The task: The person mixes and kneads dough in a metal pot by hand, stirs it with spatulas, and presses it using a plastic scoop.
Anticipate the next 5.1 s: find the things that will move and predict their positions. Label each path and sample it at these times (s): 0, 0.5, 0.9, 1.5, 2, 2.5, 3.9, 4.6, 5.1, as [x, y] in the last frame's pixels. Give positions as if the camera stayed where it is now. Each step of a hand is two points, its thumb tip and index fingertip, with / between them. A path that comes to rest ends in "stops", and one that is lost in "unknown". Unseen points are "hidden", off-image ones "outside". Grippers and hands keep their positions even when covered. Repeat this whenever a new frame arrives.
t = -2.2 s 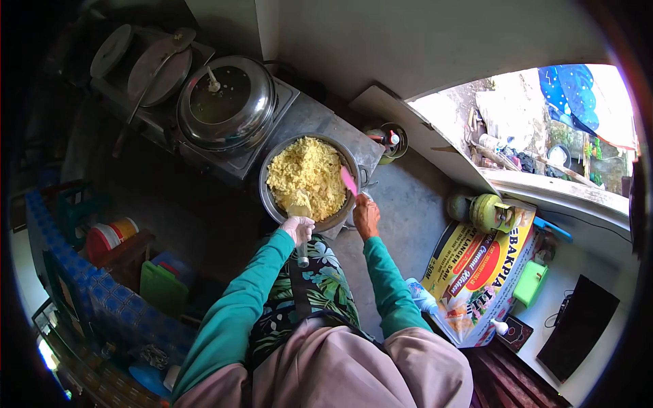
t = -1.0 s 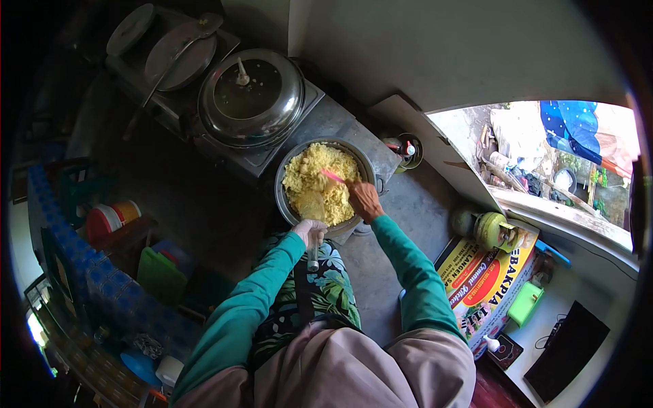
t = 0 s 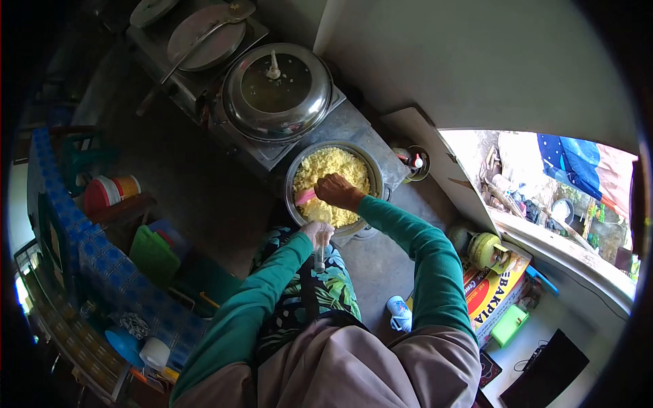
pink spatula: [309, 194] [373, 164] [377, 206] [373, 206] [370, 207] [311, 157] [344, 207] [336, 204] [333, 211]
left hand: [332, 226]/[330, 228] [334, 226]/[332, 227] [337, 224]/[335, 225] [329, 217]/[328, 220] [325, 214]/[324, 218] [329, 222]/[328, 224] [328, 232]/[329, 233] [316, 235]/[312, 228] [312, 228]/[304, 212]
right hand: [322, 190]/[326, 189] [382, 174]/[383, 169] [375, 218]/[376, 221] [359, 206]/[361, 209] [370, 214]/[367, 218] [323, 157]/[325, 156] [354, 219]/[354, 219] [345, 219]/[345, 219] [341, 220]/[342, 217]

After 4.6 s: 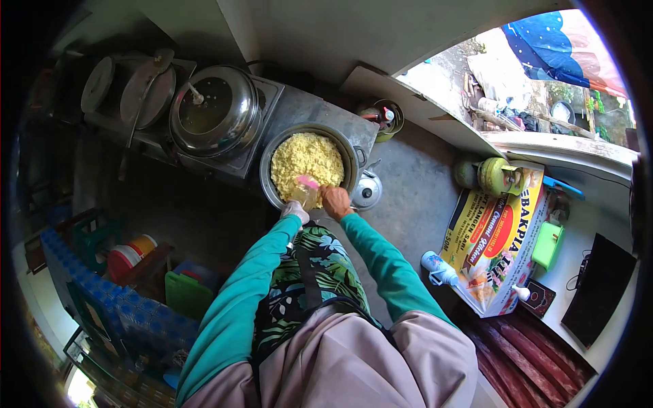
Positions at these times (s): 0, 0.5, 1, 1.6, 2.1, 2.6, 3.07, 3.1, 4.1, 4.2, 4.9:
pink spatula: [311, 184] [307, 192] [309, 182] [318, 187] [313, 191] [309, 195] [313, 189] [314, 186] [335, 204] [337, 201] [207, 120]
left hand: [304, 218]/[299, 214] [297, 214]/[286, 202] [297, 207]/[290, 192] [307, 212]/[308, 216] [306, 217]/[297, 211] [304, 209]/[303, 210] [303, 203]/[303, 206] [303, 203]/[303, 206] [298, 192]/[310, 202] [297, 192]/[309, 201] [305, 195]/[311, 198]
right hand: [325, 194]/[326, 193] [318, 196]/[319, 193] [321, 190]/[324, 191] [331, 200]/[329, 196] [325, 207]/[322, 202] [322, 211]/[317, 203] [325, 201]/[324, 196] [326, 198]/[326, 193] [344, 219]/[342, 215] [345, 217]/[343, 213] [218, 129]/[201, 116]

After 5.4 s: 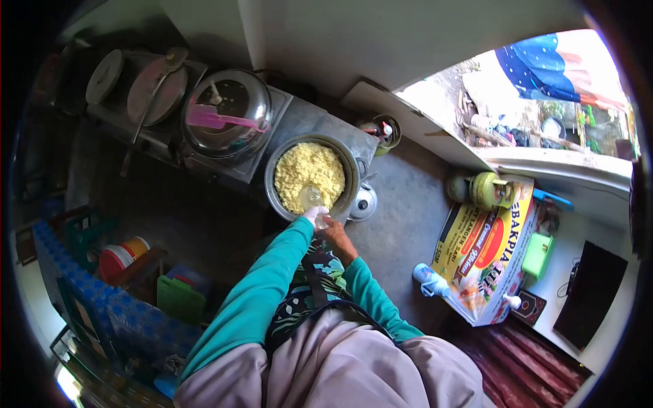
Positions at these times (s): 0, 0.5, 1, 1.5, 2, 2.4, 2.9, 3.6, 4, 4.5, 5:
clear glass bottle used as masher: [311, 198] [338, 192] [341, 185] [350, 176] [339, 188] [347, 171] [349, 175] [343, 175] [341, 152] [344, 165] [335, 154]
left hand: [327, 208]/[327, 211] [355, 196]/[359, 199] [339, 210]/[339, 211] [355, 193]/[358, 199] [339, 213]/[335, 215] [354, 187]/[354, 193] [359, 189]/[361, 197] [350, 199]/[346, 202] [351, 165]/[352, 170] [356, 180]/[356, 185] [344, 175]/[343, 180]
right hand: [313, 226]/[319, 219] [351, 212]/[352, 210] [344, 207]/[349, 201] [354, 196]/[354, 197] [339, 219]/[345, 207] [356, 187]/[355, 187] [364, 202]/[362, 199] [345, 210]/[351, 194] [351, 166]/[353, 169] [354, 192]/[352, 186] [342, 176]/[342, 169]

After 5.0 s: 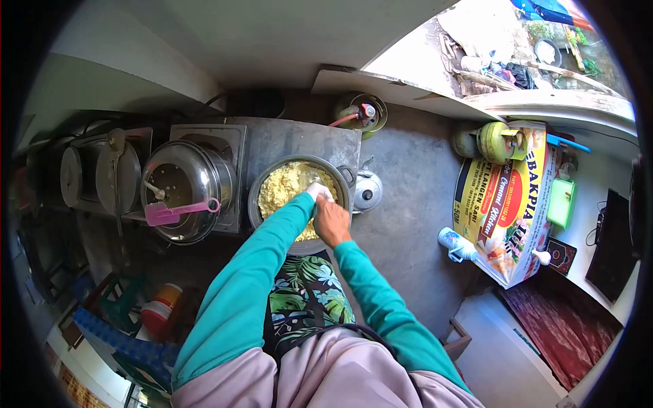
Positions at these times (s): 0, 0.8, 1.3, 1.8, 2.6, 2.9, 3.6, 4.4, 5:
clear glass bottle used as masher: [310, 178] [297, 174] [289, 188] [295, 178] [285, 183] [281, 191] [282, 186] [275, 189] [259, 201]
left hand: [329, 193]/[330, 198] [324, 174]/[326, 182] [312, 182]/[321, 185] [322, 190]/[321, 194] [313, 189]/[314, 195] [312, 190]/[312, 195] [309, 194]/[309, 198] [300, 198]/[300, 204] [285, 203]/[292, 205]
right hand: [322, 211]/[319, 201] [315, 190]/[318, 191] [313, 217]/[311, 210] [316, 210]/[314, 200] [297, 218]/[298, 203] [305, 216]/[306, 210] [297, 229]/[295, 207] [285, 227]/[285, 213] [270, 225]/[273, 221]

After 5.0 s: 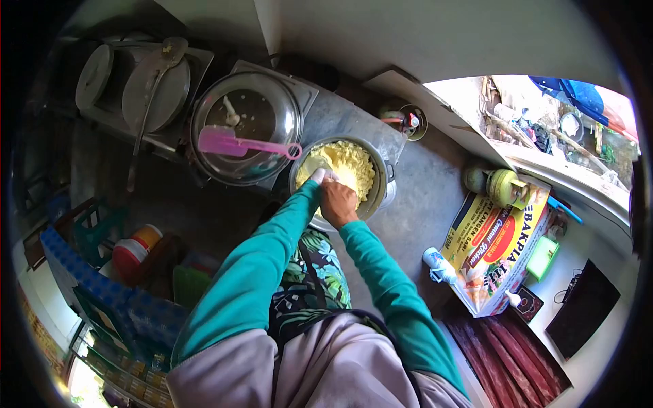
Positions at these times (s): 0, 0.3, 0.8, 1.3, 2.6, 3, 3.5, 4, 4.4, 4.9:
clear glass bottle used as masher: [315, 166] [324, 170] [312, 171] [317, 179] [314, 195] [315, 210] [311, 184] [313, 167] [321, 168] [311, 170]
left hand: [336, 176]/[340, 180] [339, 184]/[339, 188] [329, 180]/[337, 185] [338, 183]/[342, 189] [335, 190]/[341, 197] [330, 198]/[342, 200] [338, 181]/[341, 188] [335, 155]/[345, 160] [344, 173]/[347, 180] [337, 170]/[340, 173]
right hand: [327, 192]/[328, 189] [327, 211]/[333, 195] [322, 196]/[324, 192] [338, 217]/[335, 199] [330, 223]/[326, 212] [345, 232]/[334, 223] [331, 217]/[328, 203] [335, 176]/[336, 172] [339, 210]/[339, 189] [334, 191]/[330, 184]

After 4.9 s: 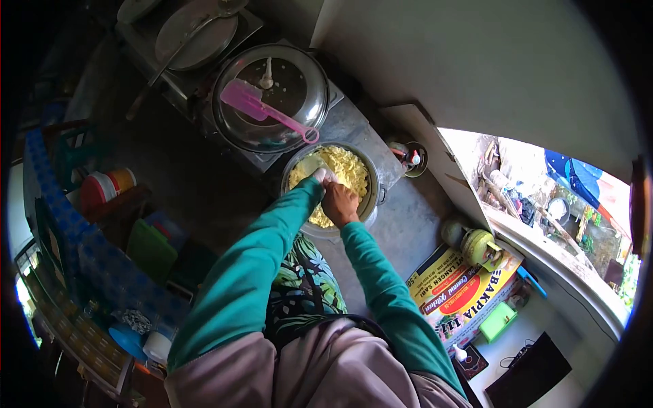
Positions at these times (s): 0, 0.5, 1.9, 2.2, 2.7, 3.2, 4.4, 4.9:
clear glass bottle used as masher: [312, 166] [304, 182] [319, 222] [315, 210] [306, 203] [332, 226] [323, 214] [315, 207]
left hand: [335, 176]/[336, 180] [321, 185]/[325, 189] [335, 222]/[340, 231] [335, 217]/[332, 226] [324, 208]/[329, 218] [343, 225]/[349, 234] [323, 235]/[319, 240] [319, 230]/[314, 234]
right hand: [329, 192]/[327, 186] [311, 205]/[313, 198] [335, 251]/[333, 245] [322, 248]/[329, 233] [320, 226]/[320, 224] [350, 257]/[350, 253] [321, 251]/[327, 241] [315, 231]/[312, 232]

